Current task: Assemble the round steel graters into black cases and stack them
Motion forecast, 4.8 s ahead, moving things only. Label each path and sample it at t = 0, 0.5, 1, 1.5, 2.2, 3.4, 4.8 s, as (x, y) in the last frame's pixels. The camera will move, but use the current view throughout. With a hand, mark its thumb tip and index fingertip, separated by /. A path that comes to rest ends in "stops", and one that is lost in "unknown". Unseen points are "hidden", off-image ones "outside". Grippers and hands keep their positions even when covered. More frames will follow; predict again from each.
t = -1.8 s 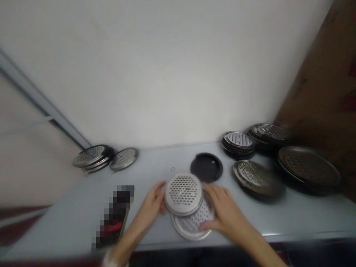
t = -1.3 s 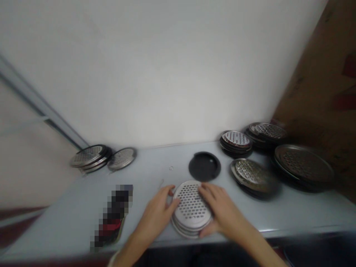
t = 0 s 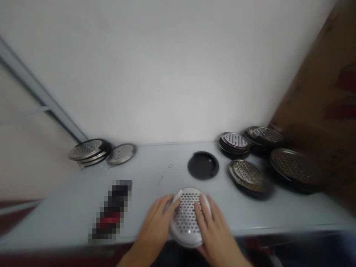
round perforated steel grater disc: (190, 216) (192, 218) (188, 184) (194, 187) (198, 187) hidden hidden
round black case: (203, 165) (203, 165) (202, 164) (204, 172) (206, 173) (193, 189) (193, 183)
small metal clip: (160, 179) (160, 179) (160, 179) (160, 179) (160, 179) (162, 180) (205, 180)
left hand: (167, 210)/(180, 199) (180, 234)/(193, 220) (172, 197)/(185, 188) (184, 200)/(196, 191) (199, 208)/(204, 192) (160, 180)/(159, 183) (171, 169)/(169, 166)
right hand: (200, 238)/(193, 203) (211, 238)/(194, 204) (213, 164)/(210, 153) (213, 173)/(206, 167) (210, 177)/(207, 173) (200, 185)/(201, 173) (203, 181)/(203, 183)

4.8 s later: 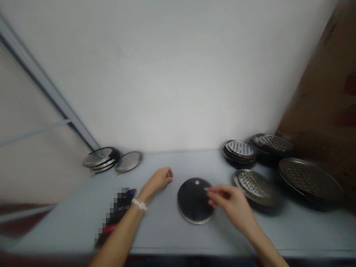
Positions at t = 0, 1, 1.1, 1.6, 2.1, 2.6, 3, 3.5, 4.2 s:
small metal clip: (207, 190) (198, 200) (198, 198) (200, 199) (201, 195) (199, 205) (198, 213) hidden hidden
left hand: (175, 177)/(173, 174) (200, 202)/(200, 205) (199, 200)/(201, 201) (204, 195)/(200, 200) (203, 192)/(194, 193) (196, 194)/(195, 194) (196, 209)/(203, 212) (189, 212)/(192, 219) (193, 212)/(197, 219)
right hand: (205, 191)/(205, 193) (205, 208)/(195, 203) (206, 206)/(196, 199) (208, 205)/(198, 195) (208, 203)/(199, 194) (198, 205)/(192, 214) (198, 218)/(198, 193) (201, 219)/(190, 216) (207, 216)/(197, 215)

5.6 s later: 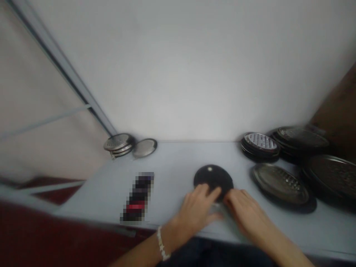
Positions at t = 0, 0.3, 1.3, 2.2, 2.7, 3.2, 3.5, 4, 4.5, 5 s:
round black case: (214, 182) (214, 175) (153, 141) stops
shiny toothed steel grater disc: (281, 182) (281, 182) (281, 182) (249, 171) (200, 164) stops
round perforated steel grater disc: hidden hidden hidden (254, 182) (200, 173) (197, 168) stops
plain round steel tray: hidden hidden hidden (281, 181) (245, 190) (223, 202) (215, 205) stops
round black case: (299, 205) (299, 205) (299, 205) (296, 194) (264, 183) (252, 182) (256, 181) (259, 182) stops
small metal clip with ring: hidden hidden hidden hidden (227, 180) (227, 189) (223, 197) (223, 196) (221, 199) (220, 202)
left hand: (220, 215)/(219, 189) (202, 189)/(208, 177) (149, 143)/(148, 143) (235, 178)/(237, 184) (186, 177)/(192, 179) (214, 226)/(209, 212) (200, 194)/(200, 199) (200, 176)/(201, 167) (197, 192)/(203, 192) (213, 197)/(214, 195)
right hand: (231, 204)/(224, 207) (215, 206)/(202, 201) (225, 197)/(220, 199) (281, 202)/(285, 198) (270, 200)/(267, 200) (265, 186)/(261, 179) (262, 183)/(262, 176) (230, 191)/(221, 189) (227, 199)/(223, 194) (230, 202)/(223, 199)

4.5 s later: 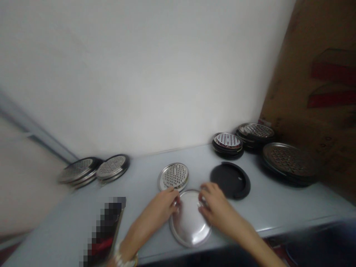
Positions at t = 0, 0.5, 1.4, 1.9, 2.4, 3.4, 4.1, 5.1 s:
shiny toothed steel grater disc: (175, 175) (175, 175) (175, 175) (178, 176) (187, 207) (192, 220) stops
small metal clip with ring: (198, 209) (198, 212) (157, 188) hidden hidden (154, 205) stops
left hand: (173, 208)/(180, 206) (189, 209)/(189, 206) (163, 189)/(161, 185) (181, 183)/(179, 170) (184, 232)/(190, 202) (196, 253)/(188, 212) (190, 260)/(181, 215) (171, 197)/(176, 190)
right hand: (204, 206)/(199, 203) (208, 209)/(201, 207) (203, 198)/(198, 200) (210, 196)/(202, 197) (217, 192)/(209, 192) (207, 204)/(199, 205) (206, 204)/(199, 206) (197, 211)/(197, 201)

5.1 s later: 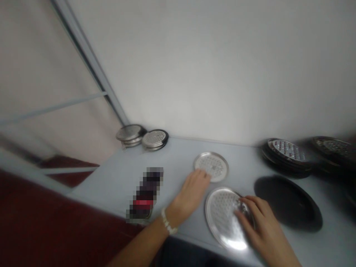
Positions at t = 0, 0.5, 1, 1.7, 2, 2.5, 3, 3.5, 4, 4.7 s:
round perforated steel grater disc: (211, 167) (211, 167) (211, 167) (211, 167) (211, 167) (211, 167) (211, 167) (212, 166) (233, 176) (230, 209)
left hand: (205, 184)/(211, 180) (229, 234)/(228, 204) (222, 239)/(228, 209) (228, 240)/(227, 216) (234, 250)/(229, 218) (230, 231)/(227, 211) (229, 228)/(226, 208) (209, 181)/(212, 181) (207, 165)/(210, 164) (205, 191)/(212, 191)
right hand: (236, 213)/(237, 202) (243, 207)/(238, 203) (253, 202)/(244, 202) (246, 206)/(239, 204) (245, 206)/(237, 203) (245, 206)/(237, 201) (253, 219)/(240, 196) (242, 212)/(237, 197) (244, 209)/(251, 188) (236, 242)/(254, 207)

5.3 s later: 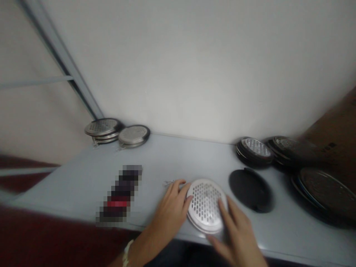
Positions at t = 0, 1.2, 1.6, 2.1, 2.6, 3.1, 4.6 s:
round perforated steel grater disc: (206, 204) (201, 203) (201, 206) (206, 208) (211, 209) (219, 204) hidden
round black case: (251, 190) (251, 190) (251, 190) (250, 191) (242, 199) (234, 193) (205, 186)
left hand: (189, 195)/(192, 186) (170, 181)/(174, 182) (189, 200)/(192, 189) (205, 260)/(206, 200) (206, 253)/(207, 201) (221, 249)/(220, 195) (167, 183)/(171, 182)
right hand: (212, 230)/(219, 201) (214, 230)/(217, 201) (204, 242)/(207, 207) (263, 205)/(262, 201) (254, 205)/(254, 189) (241, 202)/(236, 194) (213, 170)/(211, 167)

